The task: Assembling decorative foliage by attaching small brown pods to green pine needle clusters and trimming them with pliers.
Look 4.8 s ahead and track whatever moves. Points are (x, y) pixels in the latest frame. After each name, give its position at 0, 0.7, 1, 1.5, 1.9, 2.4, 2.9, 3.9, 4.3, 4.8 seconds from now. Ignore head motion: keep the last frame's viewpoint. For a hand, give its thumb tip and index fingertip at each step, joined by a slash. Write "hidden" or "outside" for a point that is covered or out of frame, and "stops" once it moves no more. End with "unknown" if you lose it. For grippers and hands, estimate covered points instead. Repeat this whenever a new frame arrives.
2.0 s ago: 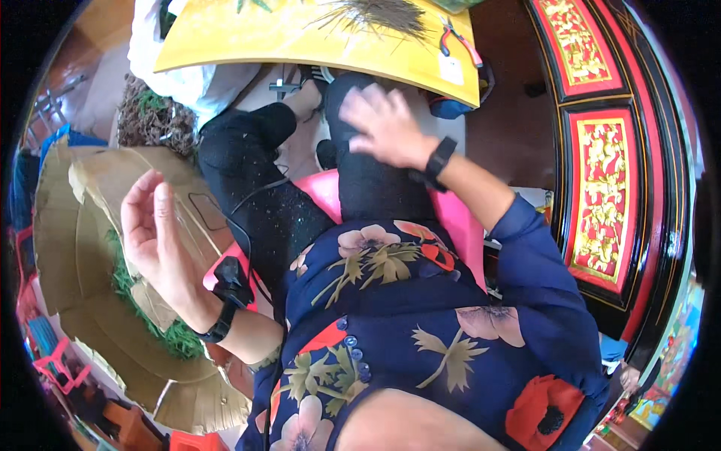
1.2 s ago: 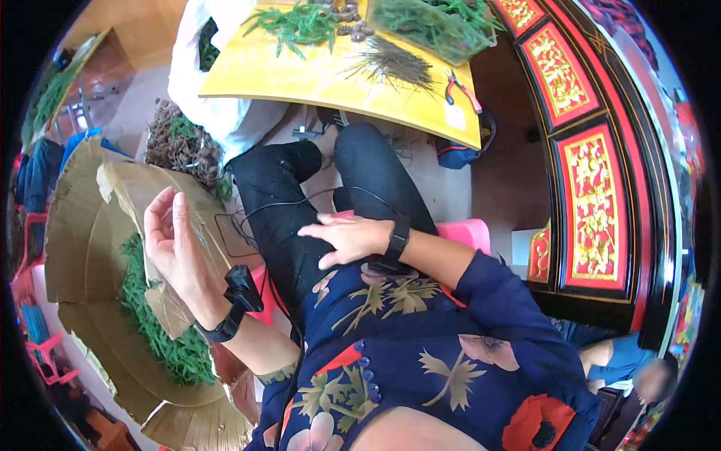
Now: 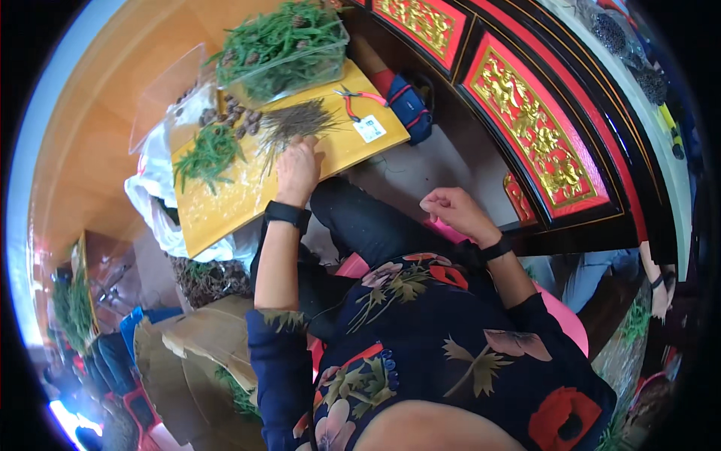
small brown pine cone: hidden hidden hidden hidden hidden (282, 138) (253, 185) (219, 254) (221, 250) (229, 246)
thin brown wire: hidden hidden (306, 152) (335, 131) (350, 162) (328, 135) (270, 182) (227, 251) (229, 247) (230, 242)
left hand: (322, 154)/(315, 143) (301, 145)/(296, 149) (293, 145)/(287, 143) (268, 141)/(260, 142) (252, 138)/(245, 135) (276, 134)/(277, 132) (245, 191)/(243, 180) (217, 262)/(208, 250) (218, 258)/(210, 247) (225, 255)/(219, 244)
right hand: (424, 207)/(424, 209) (372, 186)/(376, 187) (314, 153)/(317, 161) (346, 121)/(338, 129) (355, 170)/(348, 179) (335, 138)/(331, 139) (283, 181)/(280, 175) (241, 248)/(235, 245) (243, 246)/(238, 242) (243, 243)/(241, 239)

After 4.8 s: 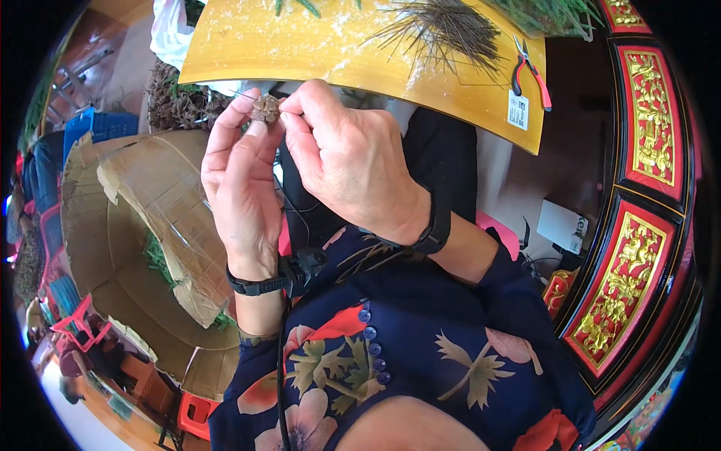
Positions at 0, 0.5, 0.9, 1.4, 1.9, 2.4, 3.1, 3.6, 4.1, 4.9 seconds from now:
small brown pine cone: (266, 109) (261, 125) (275, 135) (294, 146) (305, 155) (304, 173) (306, 158) (309, 150) (306, 156) (303, 142)
thin brown wire: (274, 108) (275, 134) (289, 131) (314, 140) (317, 149) (319, 155) (301, 124) (323, 118) hidden hidden
left hand: (250, 122)/(247, 95) (227, 127)/(242, 107) (242, 139)/(257, 116) (263, 146)/(277, 129) (275, 150)/(290, 134) (286, 164)/(299, 157) (295, 136)/(305, 128) (302, 136)/(315, 148) (300, 136)/(310, 153) (312, 145)/(319, 141)
right hand: (295, 122)/(298, 116) (293, 137)/(297, 131) (305, 126)/(310, 123) (338, 128)/(338, 131) (338, 143)/(338, 142) (339, 137)/(339, 132) (307, 131)/(301, 134) (341, 132)/(335, 124) (337, 135)/(324, 130) (339, 131)/(328, 128)

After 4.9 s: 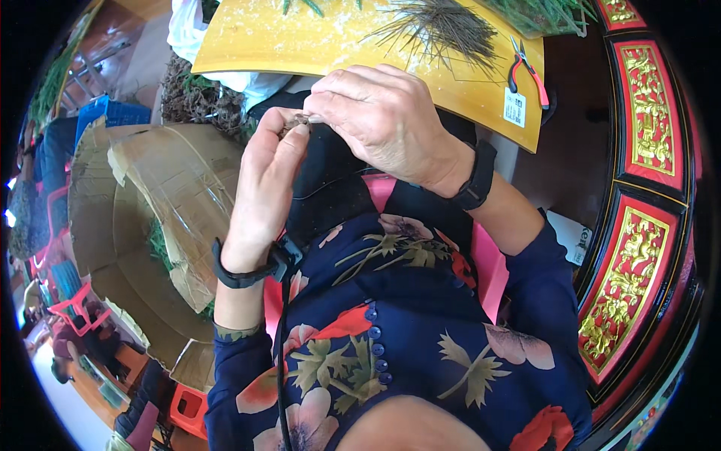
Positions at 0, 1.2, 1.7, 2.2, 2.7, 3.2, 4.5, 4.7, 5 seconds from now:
small brown pine cone: (295, 124) (319, 122) (353, 108) (367, 144) (366, 151) (361, 155) (351, 115) (360, 122) (387, 155)
thin brown wire: hidden hidden (367, 89) (383, 125) (381, 136) (376, 138) hidden hidden hidden
green pine sprig: hidden hidden hidden outside outside outside (347, 54) (362, 76) (379, 118)
left hand: (304, 128)/(311, 125) (330, 124)/(327, 110) (366, 107)/(357, 88) outside outside outside (306, 85)/(310, 76) (305, 105)/(307, 89) (323, 96)/(325, 69)
right hand: (329, 115)/(318, 110) (343, 111)/(344, 103) (367, 93)/(366, 94) (381, 129)/(378, 130) (381, 141)/(381, 140) (375, 142)/(376, 142) (372, 100)/(374, 99) (379, 105)/(383, 106) (397, 134)/(401, 132)

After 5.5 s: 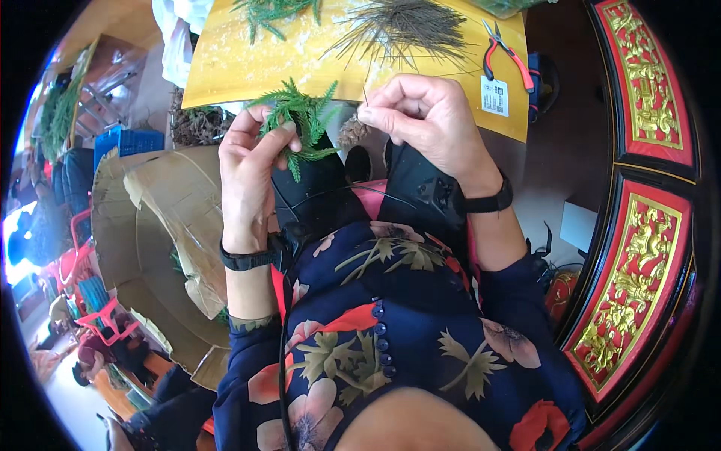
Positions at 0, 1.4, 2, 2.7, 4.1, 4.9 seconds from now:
small brown pine cone: (353, 133) (325, 165) (307, 168) (304, 170) (185, 205) (224, 203)
thin brown wire: (365, 101) (317, 127) (298, 139) (295, 141) hidden hidden
green pine sprig: (295, 117) (271, 124) (261, 128) (253, 135) (169, 193) (190, 192)
left hand: (290, 126)/(283, 115) (237, 123)/(267, 122) (238, 134)/(255, 119) (243, 133)/(248, 131) (177, 182)/(172, 179) (197, 180)/(192, 174)
right hand: (367, 119)/(372, 122) (336, 134)/(339, 132) (313, 138)/(318, 134) (310, 142)/(317, 141) (178, 190)/(179, 183) (216, 171)/(224, 170)

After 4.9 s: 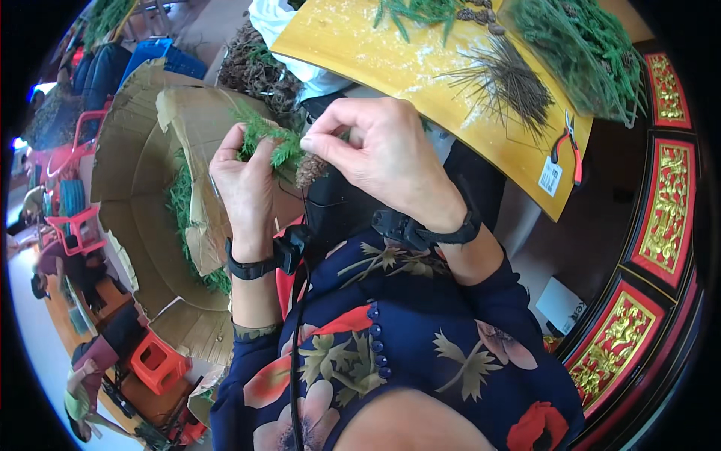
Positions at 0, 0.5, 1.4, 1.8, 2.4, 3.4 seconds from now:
small brown pine cone: (311, 170) (320, 158) (299, 166) (301, 168) hidden (327, 162)
green pine sprig: (270, 140) (279, 123) (278, 127) (281, 128) (288, 144) (292, 148)
left hand: (273, 130)/(269, 121) (259, 132)/(261, 122) (255, 133)/(270, 120) (257, 131)/(273, 121) (265, 139)/(280, 125) (263, 143)/(266, 131)
right hand: (318, 134)/(325, 137) (326, 128)/(332, 126) (308, 133)/(316, 134) (309, 133)/(319, 139) (302, 137)/(314, 136) (321, 167)/(321, 124)

